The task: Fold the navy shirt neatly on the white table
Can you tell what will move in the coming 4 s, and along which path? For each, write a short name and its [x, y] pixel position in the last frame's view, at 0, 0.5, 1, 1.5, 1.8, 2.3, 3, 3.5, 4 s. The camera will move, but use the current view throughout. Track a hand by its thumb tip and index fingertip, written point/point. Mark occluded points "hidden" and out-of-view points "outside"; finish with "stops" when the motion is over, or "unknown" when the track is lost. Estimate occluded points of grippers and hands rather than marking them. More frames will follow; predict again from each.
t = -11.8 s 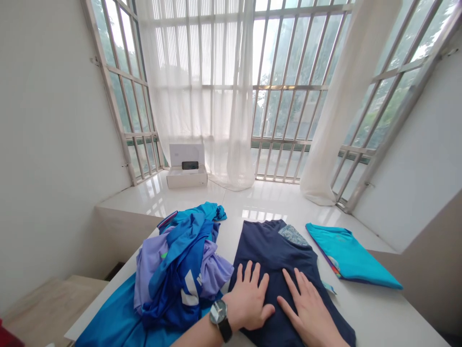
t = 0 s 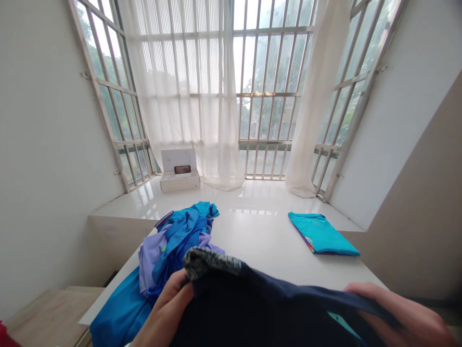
navy shirt: [271, 313] [259, 291] [257, 274] stops
right hand: [352, 306]/[344, 293] [283, 254]/[286, 255] [282, 234]/[282, 229] [289, 238]/[291, 236] [288, 240]/[290, 236] [288, 242]/[288, 241] [300, 236]/[298, 236] [296, 242]/[299, 245] [296, 237]/[298, 236]

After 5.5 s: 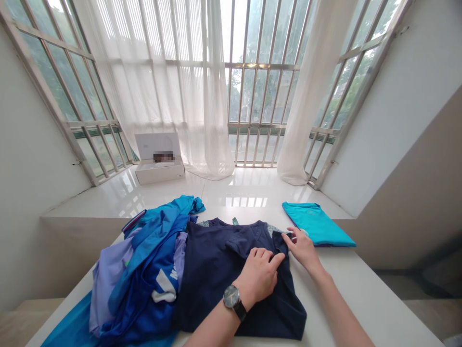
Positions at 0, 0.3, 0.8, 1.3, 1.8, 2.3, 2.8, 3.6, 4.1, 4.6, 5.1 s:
left hand: [278, 274]/[285, 256] [277, 274]/[285, 263] [280, 275]/[283, 269] [275, 273]/[276, 273] [245, 272]/[259, 257] [237, 254]/[248, 253] [245, 233]/[251, 231] [263, 225]/[269, 222] [261, 245]/[265, 236] [268, 232]/[266, 235] unknown
right hand: [284, 233]/[286, 231] [282, 232]/[281, 231] [282, 234]/[277, 231] [274, 232]/[270, 232] [272, 230]/[272, 231] [268, 232]/[267, 232] [266, 232]/[265, 231] [266, 236]/[263, 235] [273, 227]/[274, 228] [264, 238]/[261, 228] [274, 236]/[266, 230]

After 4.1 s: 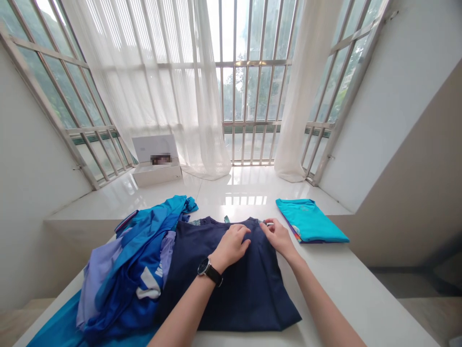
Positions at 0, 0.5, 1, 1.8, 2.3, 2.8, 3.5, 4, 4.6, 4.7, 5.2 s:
navy shirt: [227, 275] [227, 276] [226, 275] [224, 274] [222, 275] [225, 273] [228, 274] [242, 277] stops
left hand: [249, 242]/[253, 233] [255, 229]/[254, 231] unknown
right hand: [261, 224]/[264, 224] [250, 234]/[249, 225] [263, 233]/[256, 227] [260, 224]/[260, 220] [259, 226]/[262, 230] [265, 219]/[264, 227] [262, 225]/[261, 225] [271, 230]/[271, 233] [272, 231]/[274, 232] [272, 231]/[276, 232] [261, 242]/[262, 242]

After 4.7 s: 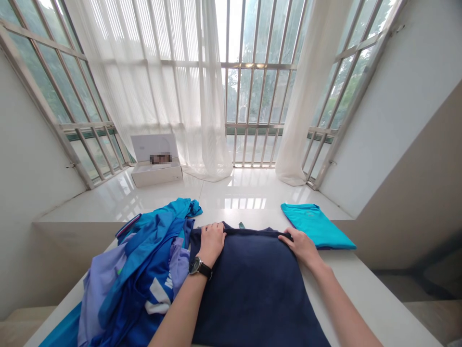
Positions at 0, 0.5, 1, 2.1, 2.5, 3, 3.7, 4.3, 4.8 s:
left hand: [224, 233]/[223, 231] [218, 236]/[212, 230] [208, 239]/[206, 236] [205, 242]/[201, 238] [205, 238]/[200, 235] [214, 234]/[217, 233] [225, 321]/[221, 300] [193, 303]/[197, 288] [191, 299]/[197, 283]
right hand: [280, 236]/[283, 238] [271, 249]/[271, 248] [241, 238]/[240, 238] [234, 235]/[240, 238] [248, 229]/[254, 234] [242, 233]/[248, 237] [233, 228]/[233, 226] [218, 243]/[220, 228] [262, 230]/[258, 227]

